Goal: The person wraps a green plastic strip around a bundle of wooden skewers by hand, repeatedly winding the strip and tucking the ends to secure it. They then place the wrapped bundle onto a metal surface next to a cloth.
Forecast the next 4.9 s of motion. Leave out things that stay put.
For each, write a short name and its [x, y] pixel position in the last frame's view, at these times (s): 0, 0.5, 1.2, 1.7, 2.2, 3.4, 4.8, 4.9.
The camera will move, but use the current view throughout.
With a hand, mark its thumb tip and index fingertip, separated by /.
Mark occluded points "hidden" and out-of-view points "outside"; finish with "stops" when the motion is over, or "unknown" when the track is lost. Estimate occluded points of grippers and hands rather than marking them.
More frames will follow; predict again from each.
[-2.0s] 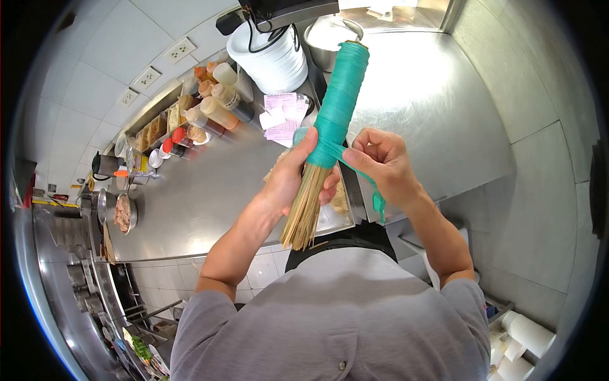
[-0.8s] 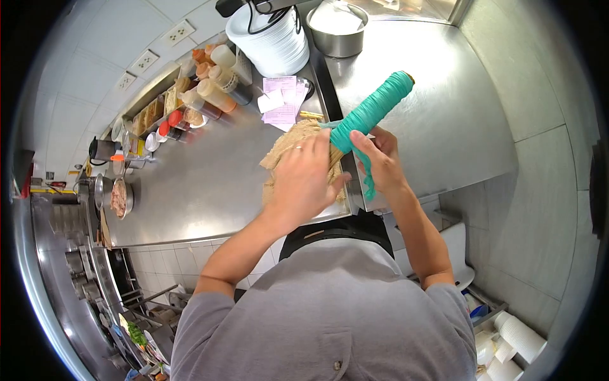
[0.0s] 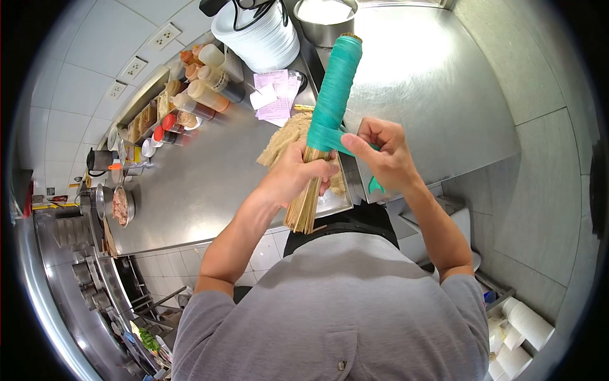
bundle of wooden skewers: [324, 135] [339, 163] [352, 173] [332, 139] [317, 138] [344, 186] [316, 148] [320, 153]
green plastic strip: [335, 101] [355, 121] [372, 138] [350, 113] [327, 108] [364, 154] [321, 124] [326, 127]
left hand: [336, 167]/[330, 162] [337, 220]/[344, 198] [331, 214]/[353, 211] [327, 163]/[321, 139] [326, 165]/[331, 152] [334, 221]/[355, 210] [325, 176]/[321, 175] [326, 188]/[325, 185]
right hand: [346, 139]/[367, 150] [358, 177]/[374, 185] [366, 184]/[345, 159] [325, 147]/[327, 132] [334, 157]/[348, 164] [356, 199]/[343, 176] [327, 170]/[335, 178] [335, 173]/[344, 178]

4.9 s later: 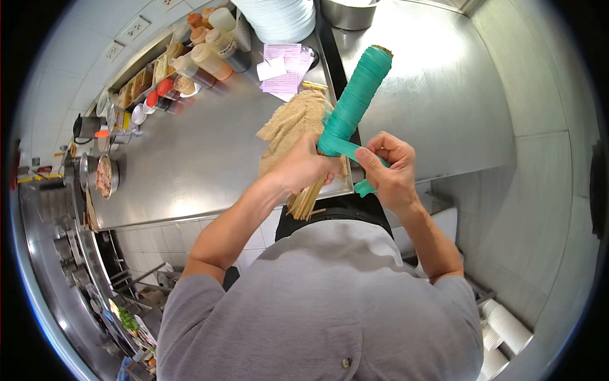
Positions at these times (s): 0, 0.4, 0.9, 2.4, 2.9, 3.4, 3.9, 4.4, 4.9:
bundle of wooden skewers: [338, 131] [362, 165] [364, 175] [325, 127] [333, 143] [356, 172] [346, 160] [355, 217] [309, 170]
green plastic strip: [354, 105] [381, 132] [389, 141] [342, 105] [347, 114] [374, 139] [362, 126] [396, 217] [315, 171]
left hand: [340, 169]/[339, 165] [353, 223]/[353, 208] [338, 219]/[365, 205] [326, 147]/[317, 125] [341, 169]/[341, 157] [349, 179]/[355, 187] [352, 185]/[352, 178] [340, 242]/[347, 224] [294, 178]/[297, 171]
right hand: [358, 153]/[365, 160] [371, 192]/[381, 190] [374, 197]/[353, 148] [341, 154]/[350, 157] [359, 165]/[370, 187] [382, 179]/[385, 199] [388, 182]/[393, 201] [358, 201]/[367, 205] [311, 178]/[323, 166]

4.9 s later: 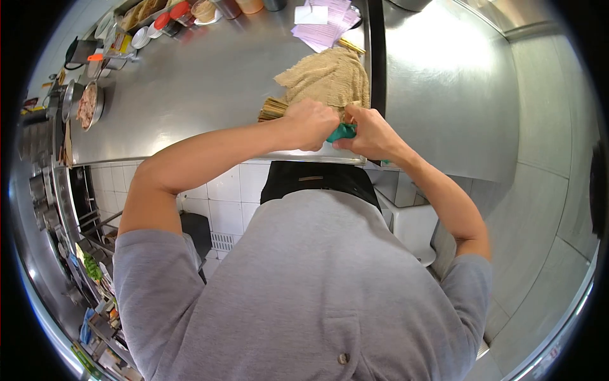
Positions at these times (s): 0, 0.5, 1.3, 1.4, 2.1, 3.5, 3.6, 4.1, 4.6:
bundle of wooden skewers: [333, 130] [320, 117] [318, 131] [318, 132] [321, 130] [323, 136] [322, 136] [321, 137] [324, 146]
green plastic strip: [342, 132] [332, 119] [342, 133] [342, 133] [333, 132] [334, 137] [332, 137] [330, 137] [335, 145]
left hand: [313, 134]/[318, 127] [312, 120]/[314, 113] [310, 140]/[319, 122] [311, 140]/[320, 122] [313, 139]/[323, 121] [325, 161]/[323, 155] [330, 158]/[318, 156] [318, 158]/[313, 159] [324, 114]/[323, 129]
right hand: [336, 138]/[351, 129] [326, 131]/[343, 128] [319, 143]/[334, 139] [318, 142]/[332, 138] [341, 123]/[341, 133] [341, 132]/[339, 135] [340, 132]/[337, 132] [340, 136]/[338, 137] [342, 147]/[338, 146]

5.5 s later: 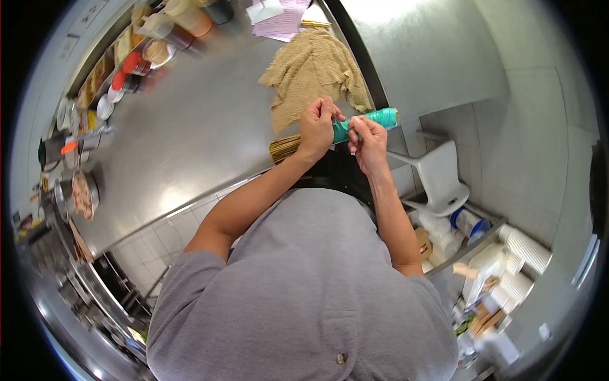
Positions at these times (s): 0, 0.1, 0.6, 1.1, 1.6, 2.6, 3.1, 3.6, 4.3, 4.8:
bundle of wooden skewers: [337, 132] [337, 133] [336, 133] [335, 130] [336, 131] [336, 129] [336, 125] [337, 131] [350, 132] [349, 126]
green plastic strip: [364, 122] [366, 122] [364, 121] [362, 120] [368, 119] [367, 120] [365, 115] [359, 122] [379, 118] [376, 115]
left hand: [329, 96]/[336, 113] [330, 99]/[336, 114] [334, 105]/[339, 121] [341, 110]/[342, 114] [337, 127]/[338, 124] [335, 136]/[339, 129] [338, 136]/[336, 131] [324, 114]/[315, 124] [341, 127]/[337, 123] [346, 137]/[346, 133]
right hand: [353, 120]/[353, 131] [342, 127]/[347, 137] [349, 127]/[346, 132] [347, 132]/[348, 135] [347, 128]/[350, 129] [347, 131]/[346, 134] [347, 127]/[347, 131] [352, 141]/[356, 144] [377, 118]/[362, 128] [380, 116]/[370, 128]

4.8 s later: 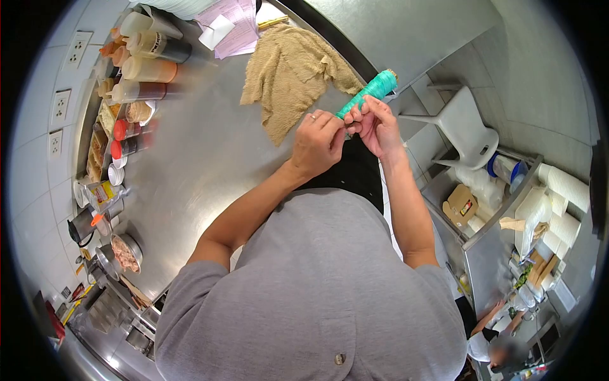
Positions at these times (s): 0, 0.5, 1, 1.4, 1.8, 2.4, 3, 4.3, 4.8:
bundle of wooden skewers: [343, 118] [336, 117] [334, 115] [335, 115] [333, 112] [329, 113] [324, 119] stops
green plastic strip: [367, 95] [350, 91] [349, 90] [351, 87] [347, 83] [345, 79] [337, 91] [330, 89] [335, 94]
left hand: [344, 131]/[341, 126] [334, 101]/[330, 110] [325, 118]/[325, 108] [329, 113]/[333, 115] [340, 102]/[337, 113] [340, 96]/[334, 103] [311, 85]/[315, 96] [324, 131]/[312, 105] [321, 143]/[313, 118]
right hand: [372, 95]/[366, 113] [371, 93]/[368, 112] [371, 96]/[364, 112] [368, 93]/[362, 109] [359, 91]/[357, 108] [336, 97]/[337, 102] [334, 106]/[344, 109] [340, 118]/[340, 96] [347, 112]/[346, 103]

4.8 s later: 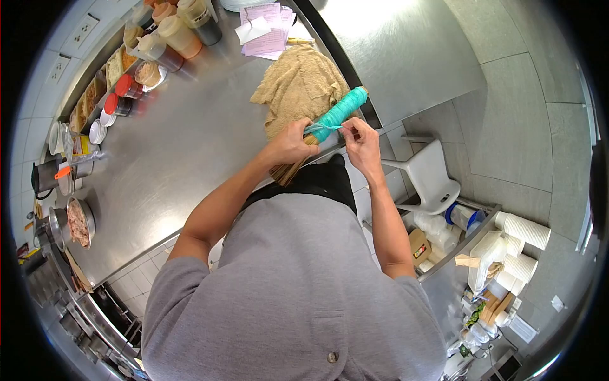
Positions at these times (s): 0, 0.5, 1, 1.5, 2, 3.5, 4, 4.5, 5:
bundle of wooden skewers: [321, 131] [325, 125] [341, 117] [347, 120] [337, 113] [316, 99] [312, 94] [324, 88] [328, 91]
green plastic strip: [339, 114] [342, 103] [360, 94] [375, 103] [361, 102] [347, 73] [345, 62] [332, 58] [328, 56]
left hand: [316, 152]/[313, 130] [325, 146]/[327, 119] [347, 133]/[340, 106] [340, 135]/[345, 107] [328, 129]/[340, 104] [325, 105]/[309, 105] [312, 87]/[309, 98] [312, 79]/[324, 110] [312, 78]/[331, 113]
right hand: [345, 131]/[346, 124] [338, 139]/[337, 133] [351, 121]/[353, 112] [356, 98]/[359, 96] [324, 65]/[324, 59] [376, 125]/[373, 141] [390, 125]/[386, 140] [369, 145]/[369, 156] [355, 107]/[354, 117]

